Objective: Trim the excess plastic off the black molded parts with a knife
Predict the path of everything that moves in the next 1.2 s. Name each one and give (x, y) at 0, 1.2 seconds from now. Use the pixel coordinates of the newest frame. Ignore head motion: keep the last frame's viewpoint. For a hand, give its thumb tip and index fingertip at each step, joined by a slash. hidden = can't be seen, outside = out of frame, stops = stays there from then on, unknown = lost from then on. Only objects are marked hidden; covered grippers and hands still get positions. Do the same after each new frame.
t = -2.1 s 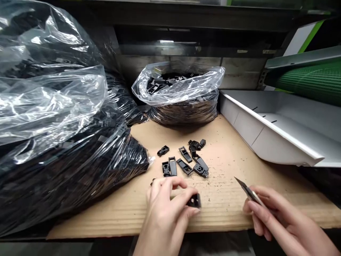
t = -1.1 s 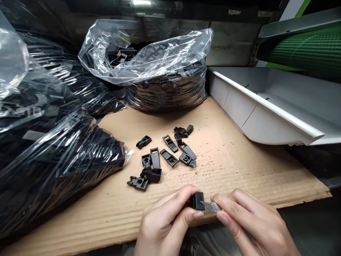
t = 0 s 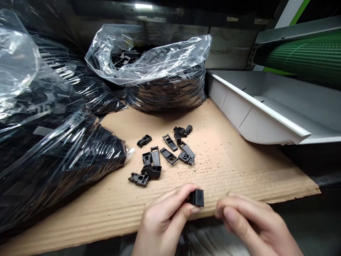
black molded plastic clip: (197, 198) (193, 191)
left hand: (194, 203)/(203, 189) (196, 196)/(205, 186)

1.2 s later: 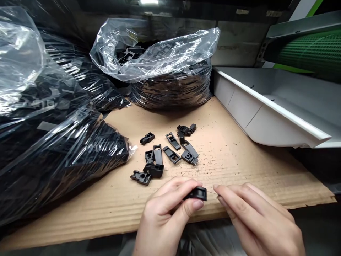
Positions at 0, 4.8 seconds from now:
black molded plastic clip: (197, 193) (201, 200)
left hand: (199, 199)/(209, 189) (195, 204)/(206, 191)

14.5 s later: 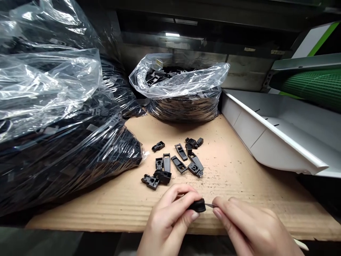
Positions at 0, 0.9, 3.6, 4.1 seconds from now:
black molded plastic clip: (198, 206) (224, 200) (199, 205) (200, 208)
metal trimming knife: (212, 206) (261, 236) (238, 223) (235, 211)
left hand: (194, 211)/(207, 204) (204, 206)/(197, 188) (195, 211)/(202, 198) (192, 208)/(204, 200)
right hand: (223, 213)/(214, 216) (234, 214)/(228, 201) (207, 216)/(197, 202) (205, 200)/(198, 204)

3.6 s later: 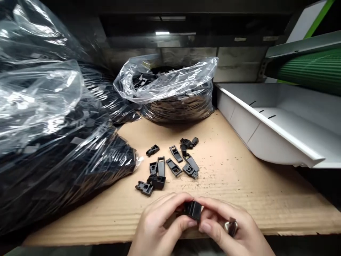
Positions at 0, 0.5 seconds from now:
metal trimming knife: (232, 227) (228, 215)
right hand: (200, 222)/(191, 207) (198, 204)/(192, 209)

